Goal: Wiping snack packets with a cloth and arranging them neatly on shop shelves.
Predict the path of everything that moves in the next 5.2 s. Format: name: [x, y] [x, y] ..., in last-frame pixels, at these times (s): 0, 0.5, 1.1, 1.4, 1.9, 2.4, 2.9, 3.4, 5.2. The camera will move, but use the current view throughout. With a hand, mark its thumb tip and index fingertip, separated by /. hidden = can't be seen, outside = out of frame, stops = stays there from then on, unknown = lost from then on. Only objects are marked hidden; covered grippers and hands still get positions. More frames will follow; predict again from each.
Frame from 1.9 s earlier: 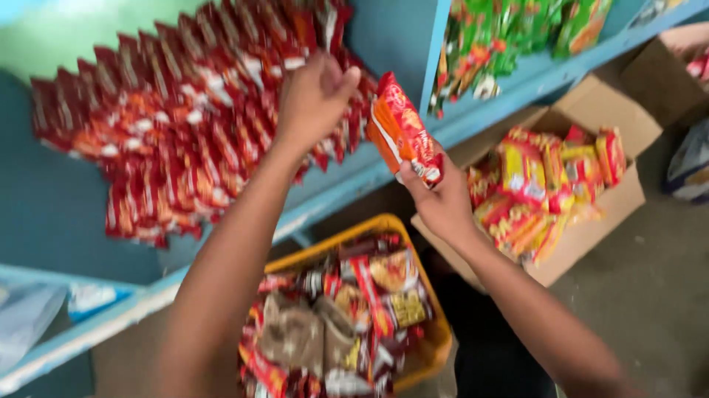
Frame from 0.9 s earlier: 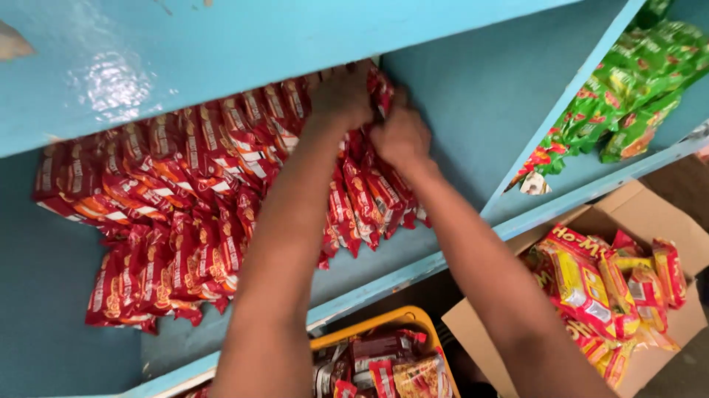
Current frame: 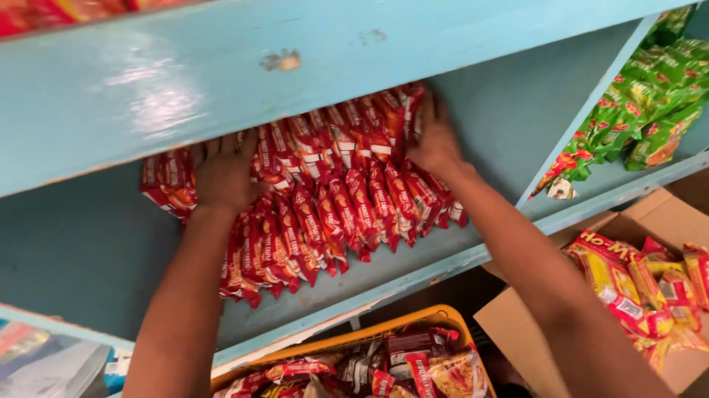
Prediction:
red and orange noodle packet: [412, 113] [429, 104] [432, 111] [433, 114] [433, 114] hidden hidden hidden hidden
brown star-patterned cloth: outside outside outside outside outside [374, 396] [284, 336] [243, 363] [355, 380]
left hand: [269, 192]/[253, 126] [250, 189]/[214, 119] [261, 200]/[228, 125] [281, 197]/[251, 123] [277, 200]/[258, 119] outside/[353, 387] outside outside outside/[353, 359]
right hand: [410, 156]/[434, 96] [392, 143]/[458, 105] [390, 122]/[397, 102] [335, 152]/[329, 107] [328, 163]/[323, 108] [448, 360]/[435, 338] [425, 376]/[416, 359] outside [398, 351]/[386, 362]

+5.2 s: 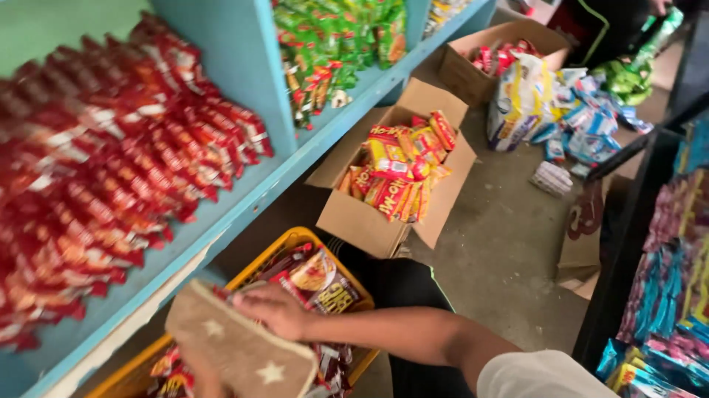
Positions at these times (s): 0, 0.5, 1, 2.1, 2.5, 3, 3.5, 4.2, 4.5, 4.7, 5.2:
brown star-patterned cloth: [238, 348] hidden hidden outside [170, 376] [206, 358] [219, 372] [214, 387] [197, 369] [149, 381] [239, 368]
red pancit canton noodle packet: [229, 295] [245, 331] [221, 316] [256, 299] [253, 346] [252, 324] [254, 322] [246, 331] [250, 318] [202, 345] [263, 297]
right hand: [239, 301]/[234, 317] [241, 294]/[236, 307] [242, 305]/[244, 325] [272, 271]/[256, 266] [260, 312]/[254, 316] [245, 357]/[263, 342] [272, 271]/[285, 297] [266, 284]/[262, 296] [264, 268]/[250, 281] [248, 296]/[242, 270] [244, 341]/[245, 335]

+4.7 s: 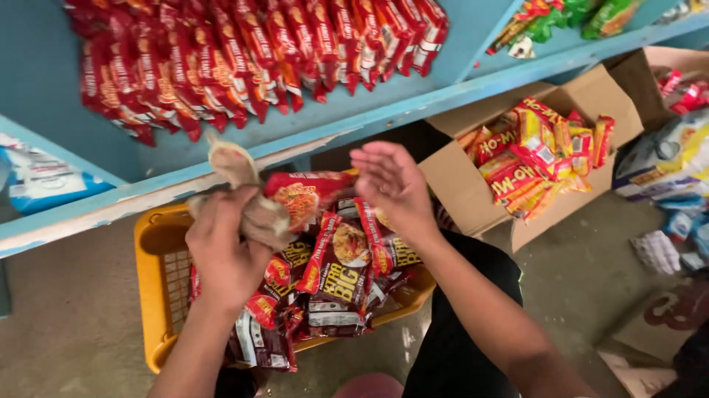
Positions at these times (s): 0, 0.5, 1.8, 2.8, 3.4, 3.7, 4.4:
brown star-patterned cloth: [249, 201] [323, 238] [269, 214] [376, 209] [356, 221] [346, 240] [318, 220]
red pancit canton noodle packet: [301, 199] [370, 189] [377, 195] [411, 162] [404, 182] [401, 206] [360, 220]
left hand: [272, 222]/[259, 192] [328, 244]/[327, 198] [274, 217]/[253, 182] [402, 285]/[408, 229] [400, 266]/[365, 204] [343, 234]/[337, 191] [361, 233]/[303, 179]
right hand: [360, 180]/[362, 152] [335, 217]/[338, 212] [411, 170]/[407, 174] [440, 148]/[426, 151] [420, 167]/[412, 165] [427, 159]/[405, 149] [372, 210]/[321, 211]

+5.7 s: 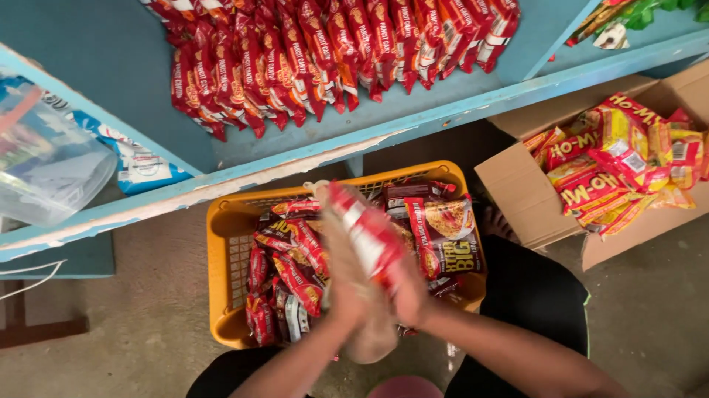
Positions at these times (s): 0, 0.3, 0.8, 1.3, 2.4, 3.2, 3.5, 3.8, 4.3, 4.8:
brown star-patterned cloth: [360, 293] [414, 249] [348, 246] [356, 234] [373, 267] [362, 245] [368, 252] [376, 248] [330, 234] [261, 210]
red pancit canton noodle packet: [366, 234] [417, 176] [388, 243] [396, 228] [399, 221] [411, 237] [417, 214] [425, 217] [379, 227] [401, 191]
left hand: [408, 253]/[363, 208] [445, 298]/[412, 233] [362, 218]/[319, 175] [382, 226]/[342, 182] [349, 222]/[336, 196] [355, 224]/[329, 186] [362, 226]/[353, 195] [376, 229]/[360, 193] [312, 198]/[298, 177] [270, 193]/[262, 169]
right hand: [395, 257]/[366, 228] [450, 176]/[397, 168] [392, 216]/[356, 226] [406, 216]/[377, 216] [419, 200]/[390, 199] [423, 205]/[399, 201] [435, 193]/[410, 182] [438, 191]/[410, 185] [409, 187]/[359, 202] [432, 191]/[431, 182]

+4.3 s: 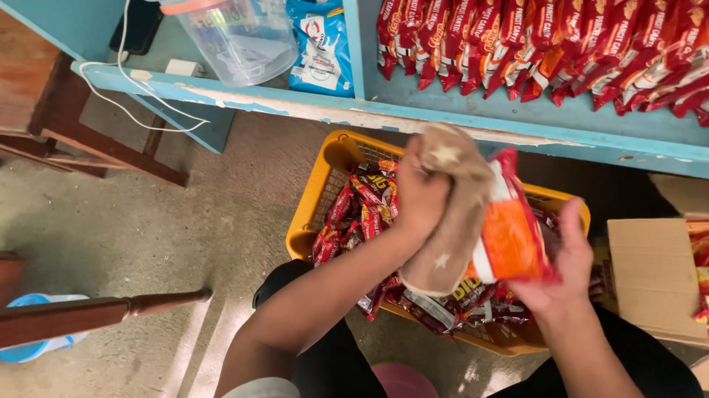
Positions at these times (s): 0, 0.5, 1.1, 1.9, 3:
brown star-patterned cloth: [452, 210] [414, 157] [515, 239] [525, 226] [521, 245]
red pancit canton noodle packet: [507, 224] [537, 203] [572, 248] hidden [593, 250]
left hand: [451, 170]/[451, 145] [434, 146]/[432, 122] [507, 253]/[528, 196] [516, 272]/[537, 222] [517, 256]/[540, 191]
right hand: [567, 200]/[496, 193] [577, 217]/[577, 208] [602, 234]/[574, 266] [580, 225]/[556, 249] [630, 232]/[601, 250]

